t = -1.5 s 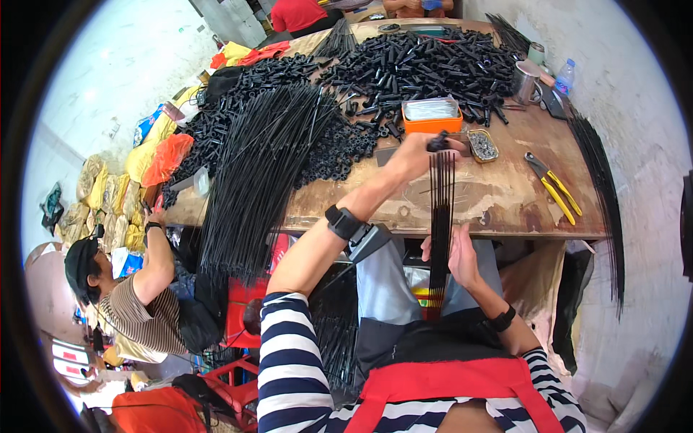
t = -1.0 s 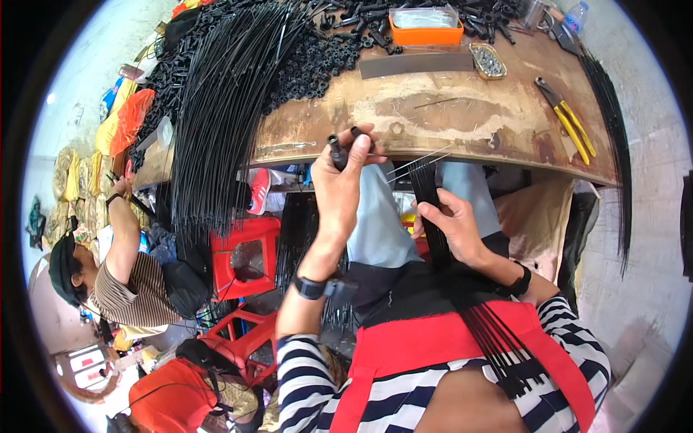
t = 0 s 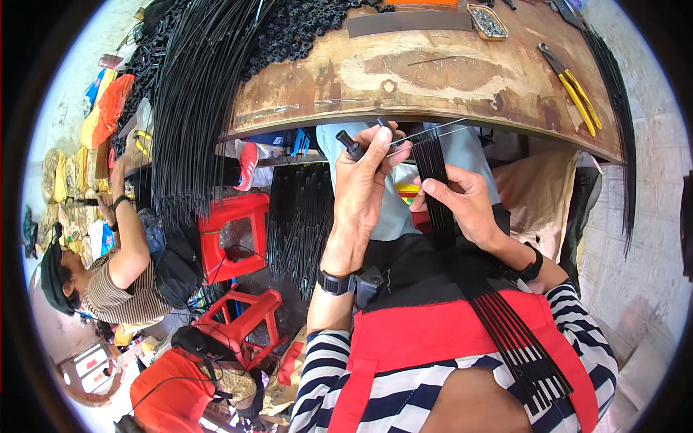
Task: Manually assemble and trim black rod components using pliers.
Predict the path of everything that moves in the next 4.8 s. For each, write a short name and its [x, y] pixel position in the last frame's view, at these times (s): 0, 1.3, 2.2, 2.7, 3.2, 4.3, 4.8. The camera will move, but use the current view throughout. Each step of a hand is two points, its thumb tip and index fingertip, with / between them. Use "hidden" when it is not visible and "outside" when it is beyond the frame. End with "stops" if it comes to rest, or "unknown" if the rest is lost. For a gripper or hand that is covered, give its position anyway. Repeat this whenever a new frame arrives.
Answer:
black plastic runner tube: [351, 146] [353, 162] [365, 152] [363, 158] [380, 104] [394, 106] [397, 105]
small black plastic notched cap: [383, 124] [402, 127] [404, 132] [401, 134] [399, 157] [396, 152] hidden
left hand: [382, 134]/[388, 132] [397, 148]/[400, 131] [404, 154]/[406, 129] [399, 158]/[402, 145] [427, 116]/[440, 115] [404, 122]/[395, 101] [401, 121]/[397, 94]
right hand: [426, 182]/[418, 183] [424, 180]/[417, 178] [427, 175]/[420, 174] [431, 173]/[414, 171] [422, 183]/[406, 165] [427, 174]/[413, 155] [428, 174]/[412, 155]

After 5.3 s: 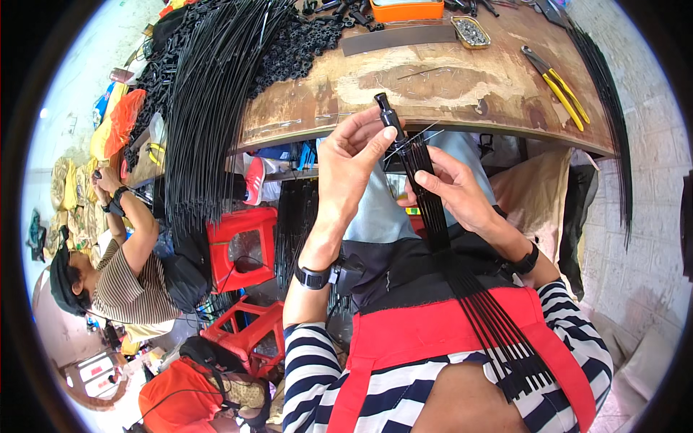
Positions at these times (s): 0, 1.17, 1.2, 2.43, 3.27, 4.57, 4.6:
bundle of wire-threaded black umbrella ribs: [427, 195] [414, 180] [413, 177] [391, 167] [394, 173] stops
black plastic runner tube: [389, 117] [379, 108] [377, 106] [348, 109] [366, 88] [361, 102] [359, 102]
left hand: [392, 136]/[387, 111] [391, 151]/[381, 126] [389, 150]/[379, 124] [349, 126]/[361, 112] [398, 136]/[379, 130] [403, 137]/[404, 128] [400, 137]/[400, 129]
right hand: [419, 174]/[404, 156] [412, 160]/[393, 143] [411, 160]/[392, 141] [393, 150]/[383, 149] [394, 155]/[390, 145] [399, 149]/[399, 150] [397, 149]/[395, 150]

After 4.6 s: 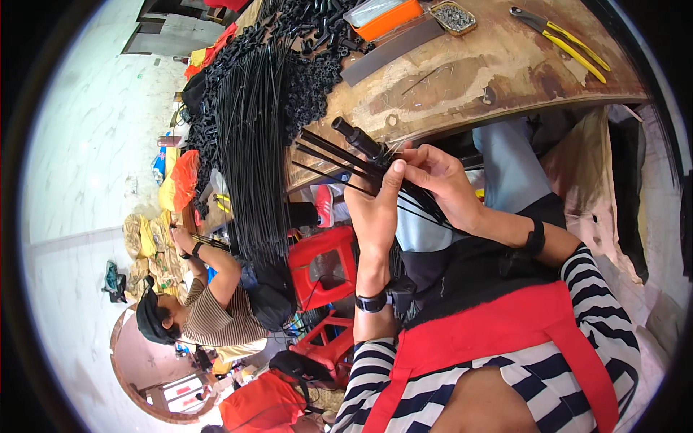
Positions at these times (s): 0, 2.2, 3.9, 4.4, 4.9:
bundle of wire-threaded black umbrella ribs: [412, 195] [416, 191] [409, 213] [407, 189] [412, 192]
black plastic runner tube: [358, 140] [400, 139] [386, 158] [384, 137] [395, 139]
yellow-handled pliers: [557, 38] [499, 160] [490, 191] [477, 148] [492, 156]
left hand: [401, 162]/[403, 153] [434, 168]/[442, 141] [425, 194]/[440, 166] [415, 165]/[427, 139] [423, 171]/[439, 147]
right hand: [409, 170]/[408, 171] [529, 166]/[482, 140] [529, 218]/[524, 185] [522, 163]/[520, 134] [517, 183]/[514, 155]

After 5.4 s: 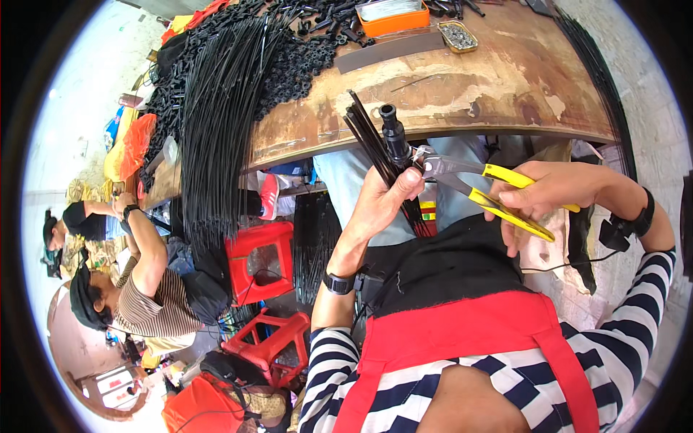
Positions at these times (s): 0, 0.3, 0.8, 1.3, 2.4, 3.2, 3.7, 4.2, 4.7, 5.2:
bundle of wire-threaded black umbrella ribs: [396, 186] [392, 183] [396, 181] [376, 183] [382, 186] [380, 183] [376, 193] [383, 198] stops
black plastic runner tube: [393, 133] [383, 130] [385, 123] [361, 130] [374, 132] [371, 121] [375, 134] [376, 142] [385, 156] [379, 151]
yellow-handled pliers: [482, 186] [471, 187] [470, 164] [463, 146] [465, 152] [466, 155] [469, 169] [474, 182] [475, 209] [468, 195]
left hand: [415, 170]/[422, 175] [408, 167]/[416, 168] [412, 152]/[410, 173] [389, 156]/[392, 174] [402, 160]/[401, 176] [398, 159]/[398, 146] [402, 173]/[407, 142] [406, 174]/[413, 150] [409, 193]/[417, 164] [412, 184]/[419, 165]
right hand: [502, 198]/[508, 222] [480, 207]/[485, 216] [493, 189]/[512, 198] [497, 158]/[460, 120] [498, 159]/[460, 125] [497, 169]/[483, 124] [502, 190]/[488, 153] [506, 204]/[498, 172] [502, 265]/[477, 229] [485, 212]/[468, 183]

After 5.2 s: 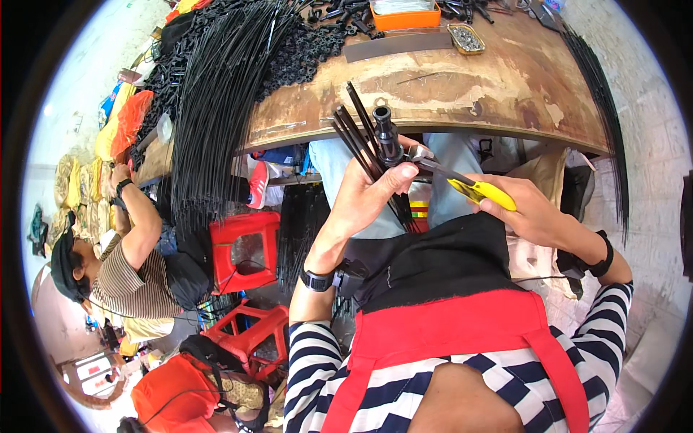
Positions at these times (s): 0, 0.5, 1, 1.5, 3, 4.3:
bundle of wire-threaded black umbrella ribs: [388, 186] [388, 166] [390, 139] [393, 150] [410, 186] [399, 182]
black plastic runner tube: [387, 134] [387, 135] [385, 103] [388, 109] [422, 133] [402, 125]
yellow-handled pliers: [468, 187] [467, 189] [457, 46] [459, 19] hidden [475, 180]
left hand: [418, 168]/[424, 152] [415, 159]/[416, 145] [409, 121]/[413, 109] [414, 132]/[420, 118] [419, 158]/[441, 150] [395, 144]/[426, 145]
right hand: [484, 205]/[469, 176] [472, 203]/[473, 190] [485, 49]/[477, 41] [472, 33]/[472, 30] [457, 165]/[449, 141] [494, 195]/[470, 158]

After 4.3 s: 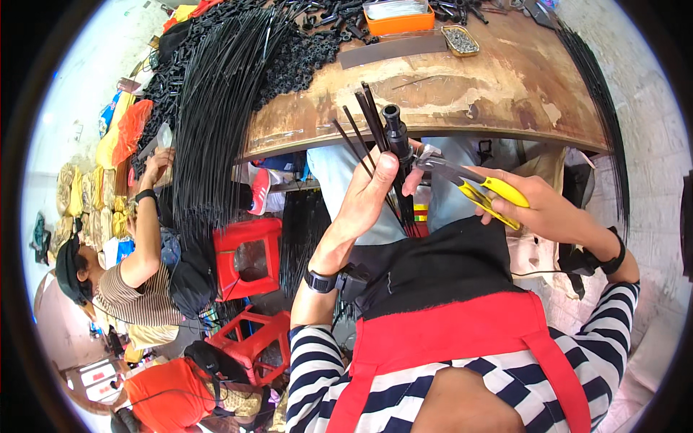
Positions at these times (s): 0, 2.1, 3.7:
bundle of wire-threaded black umbrella ribs: [394, 189] [445, 179] [419, 178]
yellow-handled pliers: [471, 184] [519, 92] [519, 92]
left hand: [389, 152]/[421, 151] [405, 182]/[430, 190] [416, 167]/[411, 153]
right hand: [490, 198]/[465, 162] [495, 182]/[501, 136] [431, 169]/[442, 148]

